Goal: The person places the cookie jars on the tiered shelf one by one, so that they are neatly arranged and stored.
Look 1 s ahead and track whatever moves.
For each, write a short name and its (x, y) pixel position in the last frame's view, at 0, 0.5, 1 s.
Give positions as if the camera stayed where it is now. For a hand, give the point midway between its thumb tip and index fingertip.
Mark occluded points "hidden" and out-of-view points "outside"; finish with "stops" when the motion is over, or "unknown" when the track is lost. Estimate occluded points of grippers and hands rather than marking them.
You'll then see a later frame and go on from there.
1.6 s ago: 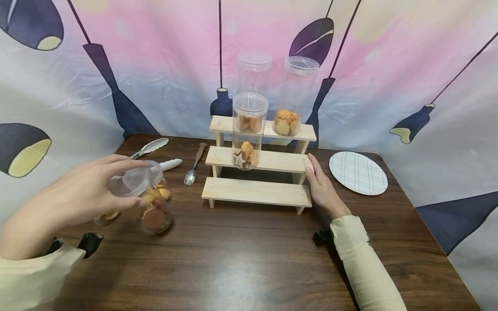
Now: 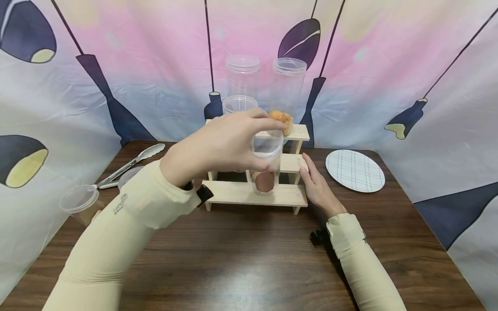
tall clear jar with round chocolate cookies: (265, 164) (281, 149) (287, 140)
left hand: (274, 148) (294, 134) (297, 121)

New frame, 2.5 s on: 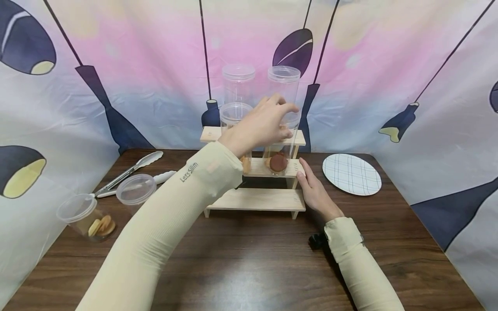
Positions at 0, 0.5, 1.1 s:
left hand: (291, 122) (290, 121) (277, 113)

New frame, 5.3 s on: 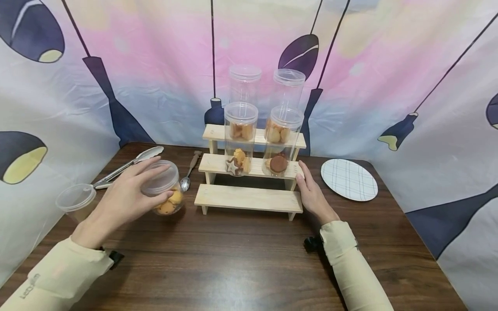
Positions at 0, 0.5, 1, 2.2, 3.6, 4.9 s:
clear jar with yellow chip cookies: (164, 188) (192, 188) (219, 188) (234, 188) stops
left hand: (163, 181) (191, 180) (221, 182) (237, 183) (238, 182) (104, 162)

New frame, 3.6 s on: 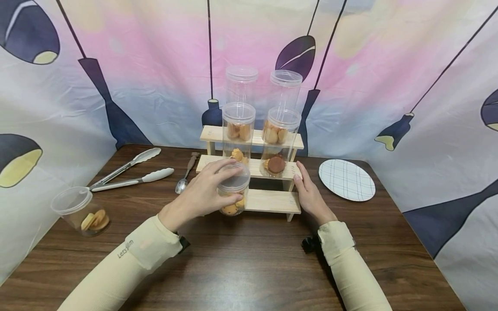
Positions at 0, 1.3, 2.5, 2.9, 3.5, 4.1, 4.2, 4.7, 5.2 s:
small clear jar with flat golden biscuits: (82, 212) (82, 212) (82, 212) (83, 211) (82, 212) (82, 212) (83, 212) (95, 212) (124, 212)
left hand: (236, 183) (100, 164) (86, 187) (85, 192) (83, 198) (82, 199) (83, 198) (95, 198) (124, 200)

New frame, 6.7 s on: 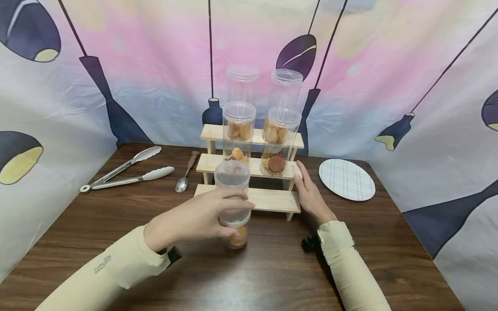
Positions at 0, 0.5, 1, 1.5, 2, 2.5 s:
small clear jar with flat golden biscuits: (236, 225) (264, 207) (274, 193) (278, 192) (278, 189) hidden
left hand: (240, 222) (269, 204) (280, 189) (285, 190) (284, 188) unknown

